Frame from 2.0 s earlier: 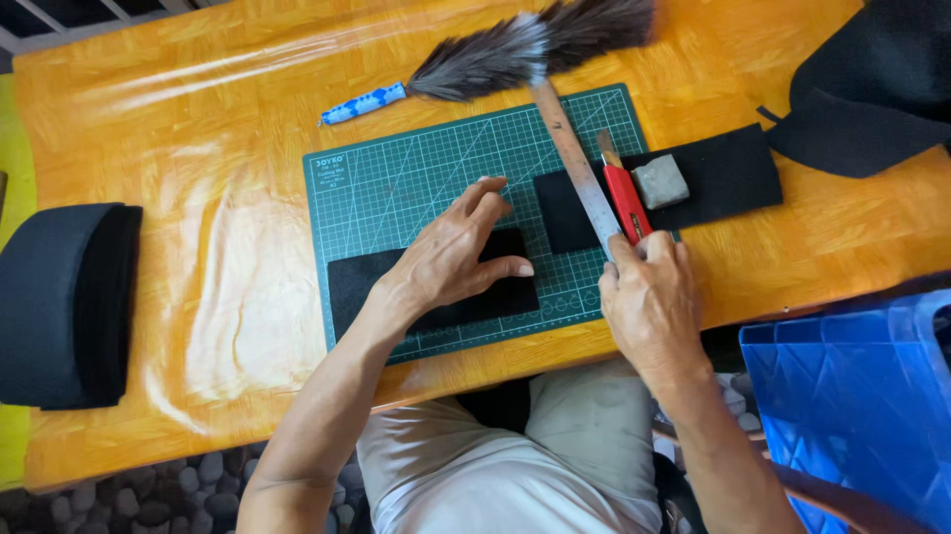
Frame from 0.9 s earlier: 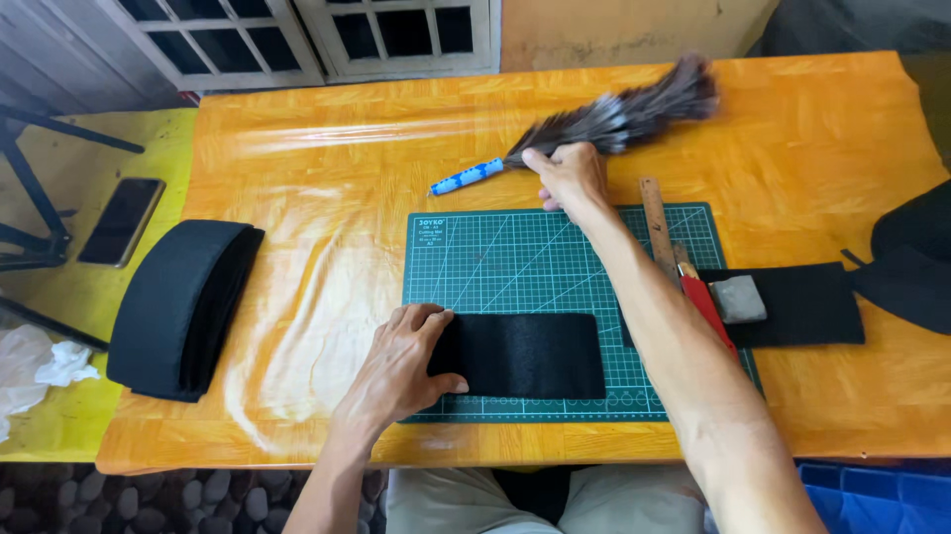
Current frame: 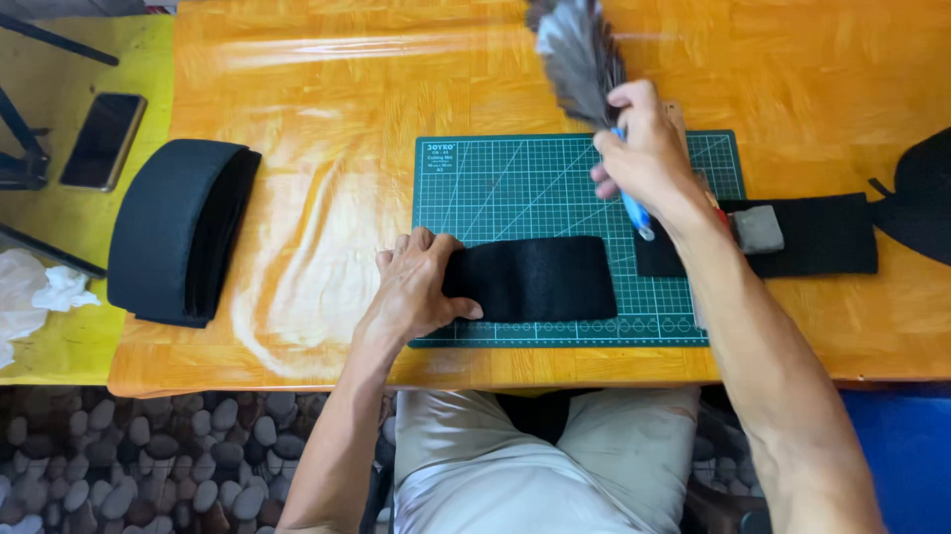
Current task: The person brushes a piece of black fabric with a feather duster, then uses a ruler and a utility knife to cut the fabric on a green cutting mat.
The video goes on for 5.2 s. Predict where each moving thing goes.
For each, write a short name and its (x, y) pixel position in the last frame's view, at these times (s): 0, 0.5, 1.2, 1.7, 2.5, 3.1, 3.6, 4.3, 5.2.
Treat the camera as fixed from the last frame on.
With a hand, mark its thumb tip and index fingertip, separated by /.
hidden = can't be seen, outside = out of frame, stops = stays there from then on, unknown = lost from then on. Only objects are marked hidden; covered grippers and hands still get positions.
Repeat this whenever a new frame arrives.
feather duster with blue handle: (587, 82) (568, 232) (578, 211) (506, 188) (614, 121) (447, 239) (605, 112) (549, 176) (419, 200)
black fabric piece: (520, 280) (446, 254) (278, 168) (415, 228) (424, 229) (419, 214) (432, 236) (445, 213) (446, 225)
left hand: (477, 316)/(462, 252) (418, 292)/(394, 261) (295, 212)/(206, 144) (396, 268)/(347, 248) (395, 274)/(346, 249) (394, 269)/(348, 241) (402, 274)/(343, 237) (466, 264)/(423, 233) (458, 269)/(406, 254)
right hand: (604, 134)/(613, 98) (599, 357)/(596, 312) (668, 334)/(665, 278) (596, 242)/(565, 211) (638, 232)/(607, 178) (569, 280)/(528, 245) (627, 222)/(613, 179) (614, 299)/(605, 242) (528, 264)/(475, 223)

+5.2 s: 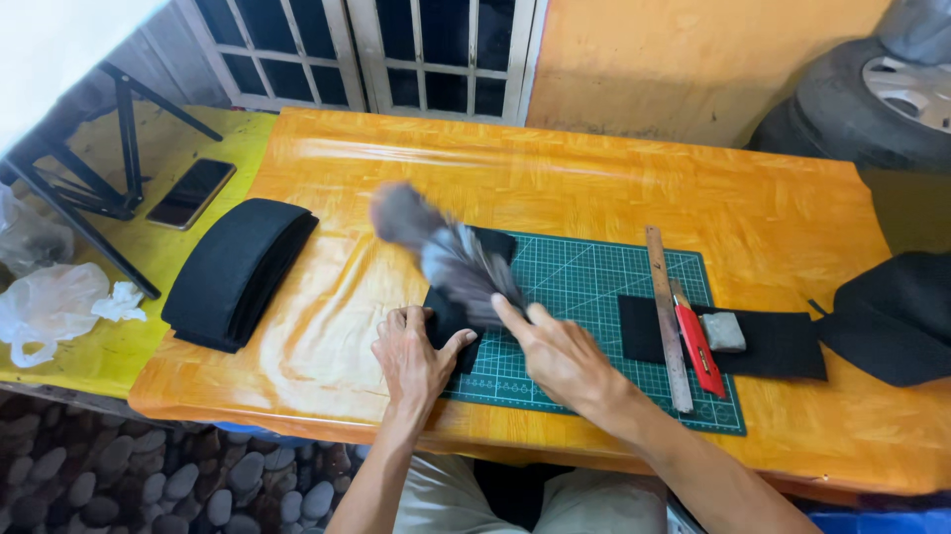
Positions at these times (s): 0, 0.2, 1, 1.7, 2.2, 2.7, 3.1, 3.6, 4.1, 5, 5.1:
feather duster with blue handle: (458, 264) (435, 247) (581, 239) (573, 253) (492, 304) (549, 287) (556, 243) (510, 219) (554, 166) (494, 345) (571, 281)
black fabric piece: (467, 297) (469, 300) (469, 294) (472, 295) (475, 289) (472, 296) (471, 291) (472, 296) (480, 295) stops
right hand: (535, 331)/(494, 294) (503, 304)/(473, 277) (625, 317)/(606, 276) (624, 337)/(603, 298) (600, 398)/(551, 342) (623, 376)/(590, 332) (585, 328)/(575, 286) (570, 296)/(546, 276) (602, 262)/(596, 216) (602, 393)/(566, 353) (643, 367)/(615, 319)

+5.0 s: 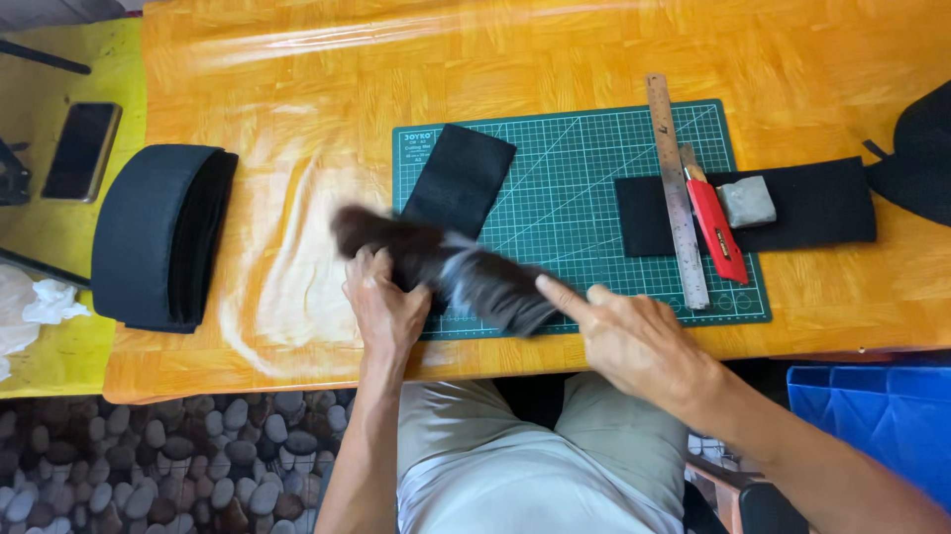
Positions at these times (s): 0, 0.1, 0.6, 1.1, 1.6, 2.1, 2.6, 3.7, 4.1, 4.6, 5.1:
feather duster with blue handle: (464, 274) (546, 175) (509, 190) (561, 177) (577, 192) (470, 172) (502, 363) (455, 263) (564, 153) (558, 152) (425, 283)
black fabric piece: (449, 205) (448, 213) (441, 222) (448, 214) (370, 202) (184, 174) (327, 189) (445, 199) (448, 223) (441, 213) (415, 208)
left hand: (431, 274)/(401, 261) (447, 269)/(408, 243) (448, 269)/(408, 239) (446, 269)/(407, 242) (334, 251)/(321, 250) (146, 236)/(118, 254) (293, 250)/(272, 252) (408, 263)/(393, 247) (423, 274)/(396, 209) (451, 246)/(420, 233) (458, 270)/(409, 237)
right hand: (595, 310)/(550, 267) (643, 269)/(606, 214) (608, 302)/(566, 247) (646, 288)/(612, 227) (631, 325)/(606, 266) (558, 274)/(519, 230) (642, 397)/(603, 347) (589, 311)/(542, 271) (628, 284)/(594, 228) (626, 282)/(595, 224) (563, 314)/(516, 276)

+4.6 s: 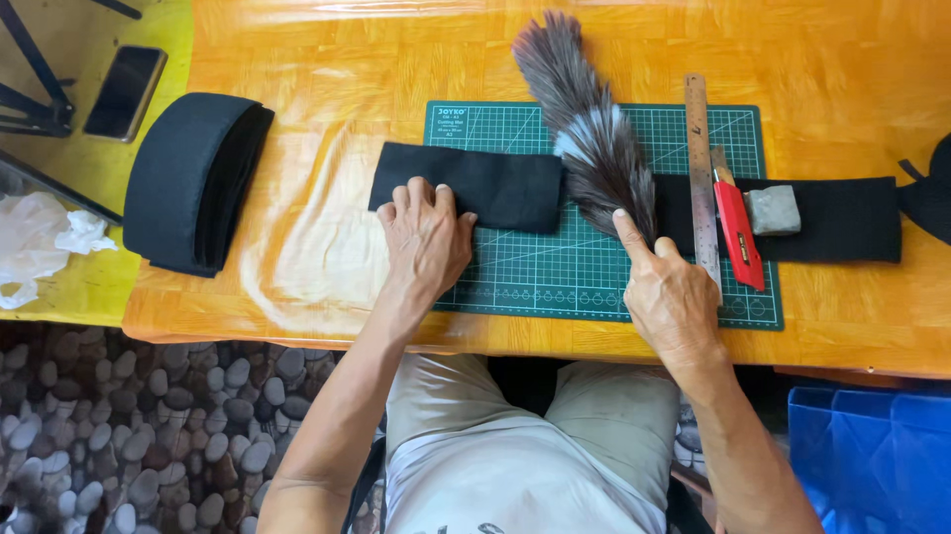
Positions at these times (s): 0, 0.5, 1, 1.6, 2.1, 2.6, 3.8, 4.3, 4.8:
feather duster with blue handle: (591, 138) (446, 251) (557, 135) (502, 177) (593, 111) (552, 96) (524, 155) (567, 122) (480, 217)
black fabric piece: (468, 187) (445, 177) (438, 188) (439, 183) (452, 187) (454, 187) (463, 205) (482, 195) (452, 172)
left hand: (474, 220)/(445, 205) (479, 243)/(435, 205) (478, 245)/(434, 206) (471, 244)/(435, 222) (456, 245)/(440, 206) (429, 220)/(402, 199) (447, 228)/(433, 223) (472, 208)/(457, 195) (478, 255)/(449, 218)
right hand: (644, 275)/(619, 214) (579, 296)/(537, 254) (637, 235)/(606, 184) (615, 238)/(586, 199) (647, 225)/(633, 173) (622, 243)/(602, 194) (607, 251)/(578, 213) (621, 232)/(610, 178) (593, 273)/(575, 254)

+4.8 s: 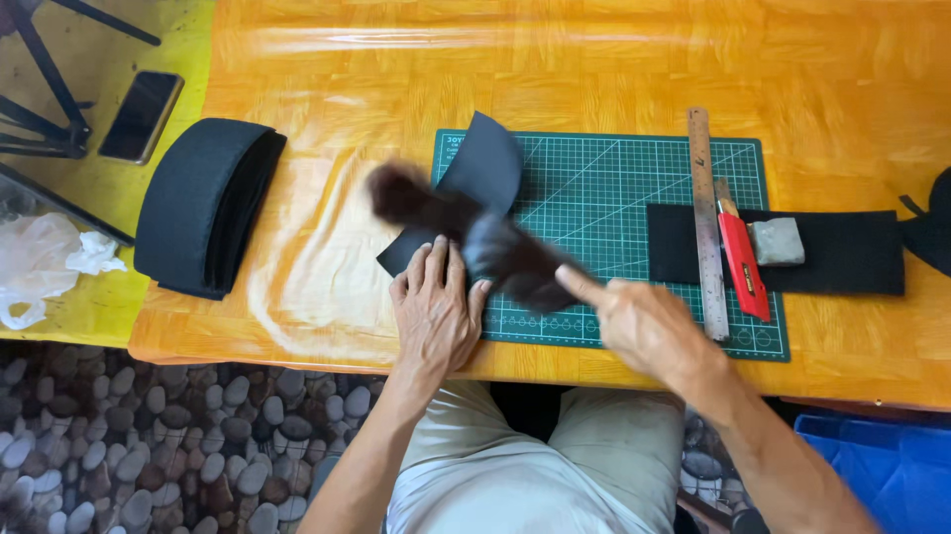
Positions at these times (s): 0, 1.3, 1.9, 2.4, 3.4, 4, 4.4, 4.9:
feather duster with blue handle: (487, 245) (666, 37) (702, 51) (903, 131) (524, 232) (539, 201) (572, 153) (540, 185)
black fabric piece: (461, 200) (465, 210) (468, 210) (474, 211) (496, 212) (486, 216) (496, 216) (487, 235)
left hand: (486, 282)/(457, 245) (490, 285)/(458, 241) (492, 290)/(460, 245) (496, 291)/(464, 245) (508, 296)/(485, 249) (509, 296)/(486, 247) (520, 293)/(494, 252) (509, 270)/(496, 246)
right hand: (601, 303)/(582, 282) (685, 193)/(684, 115) (719, 137)/(732, 109) (889, 249)/(902, 188) (644, 303)/(615, 248) (640, 325)/(602, 265) (645, 282)/(634, 223) (615, 312)/(602, 255)

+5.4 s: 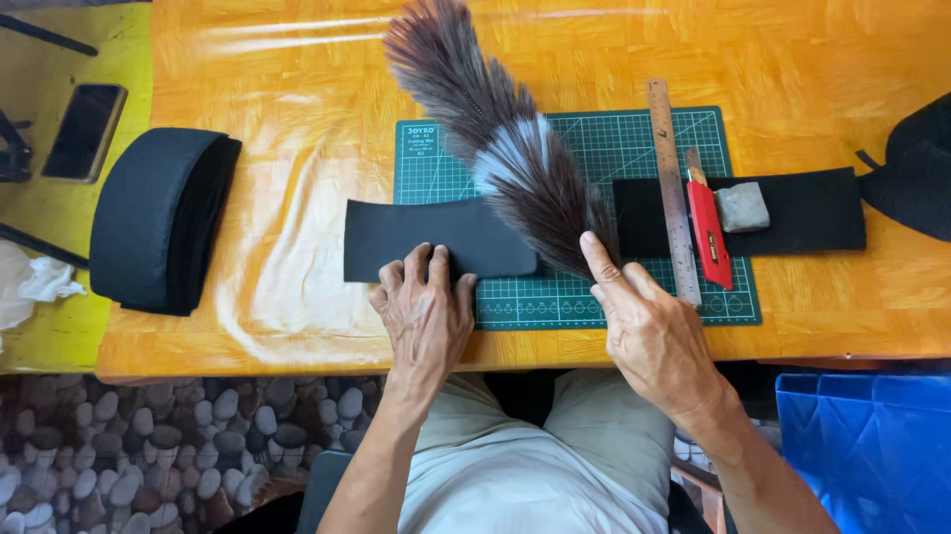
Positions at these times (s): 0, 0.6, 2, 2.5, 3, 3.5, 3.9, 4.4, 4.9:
feather duster with blue handle: (513, 156) (554, 153) (502, 183) (450, 263) (509, 197) (572, 126) (562, 133) (571, 130) (508, 205)
black fabric piece: (440, 240) (435, 222) (445, 235) (449, 219) (443, 234) (448, 228) (462, 217) (434, 210) (445, 210)
left hand: (470, 279)/(442, 250) (480, 282)/(447, 250) (427, 242)/(394, 240) (404, 258)/(369, 239) (425, 256)/(378, 239) (436, 258)/(418, 204) (494, 264)/(452, 233) (478, 271)/(436, 238) (488, 273)/(447, 240)
right hand: (599, 289)/(580, 235) (620, 287)/(590, 234) (599, 299)/(567, 261) (584, 311)/(541, 276) (618, 275)/(578, 227) (615, 251)/(602, 195) (627, 266)/(619, 209) (609, 263)/(587, 213) (620, 279)/(577, 238)

